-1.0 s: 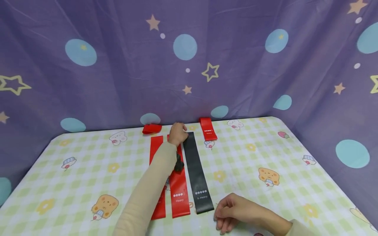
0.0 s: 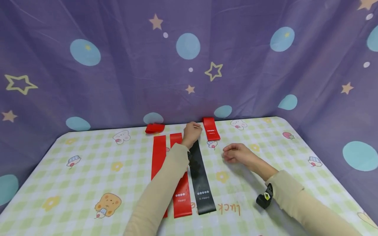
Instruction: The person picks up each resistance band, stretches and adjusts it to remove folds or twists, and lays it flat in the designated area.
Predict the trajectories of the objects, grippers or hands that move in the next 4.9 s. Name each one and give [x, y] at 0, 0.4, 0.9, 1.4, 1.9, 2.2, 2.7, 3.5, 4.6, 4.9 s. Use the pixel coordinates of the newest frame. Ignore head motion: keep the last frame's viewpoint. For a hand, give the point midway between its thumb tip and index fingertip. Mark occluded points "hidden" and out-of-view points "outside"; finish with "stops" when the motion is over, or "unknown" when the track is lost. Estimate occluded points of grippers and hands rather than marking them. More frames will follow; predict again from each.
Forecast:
red resistance band: [211, 128] [211, 128] [210, 127] [210, 130] [215, 137] [215, 139] [217, 140] [217, 139] [217, 145] [216, 150]
left hand: [196, 127] [200, 130] [206, 134] [208, 137] [211, 142] [211, 146] [209, 146] [211, 145] [216, 167] [217, 175]
right hand: [220, 152] [218, 132] [211, 135] [211, 134] [209, 130] [211, 130] [214, 132] [214, 129] [210, 128] [208, 128]

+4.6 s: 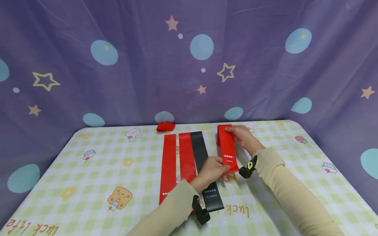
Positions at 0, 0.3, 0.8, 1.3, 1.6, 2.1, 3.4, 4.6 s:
red resistance band: [227, 146] [226, 151] [228, 156] [226, 162] [225, 167] stops
left hand: [226, 167] [227, 175] [230, 186] [231, 196] [232, 200] [231, 203] [202, 174] [162, 133]
right hand: [220, 128] [218, 128] [220, 126] [217, 129] [215, 134] [214, 136] [219, 130] [204, 137]

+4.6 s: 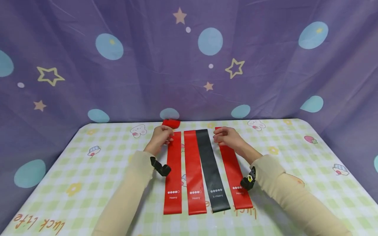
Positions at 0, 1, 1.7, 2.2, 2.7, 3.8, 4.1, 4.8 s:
red resistance band: [171, 123] [171, 124] [168, 126] [163, 128] [168, 137] [189, 153] [198, 155] [221, 162]
left hand: [167, 131] [161, 123] [160, 123] [156, 123] [162, 132] [185, 164] [196, 169] [219, 179]
right hand: [210, 135] [193, 138] [187, 137] [179, 135] [169, 130] [179, 123] [188, 121] [212, 123]

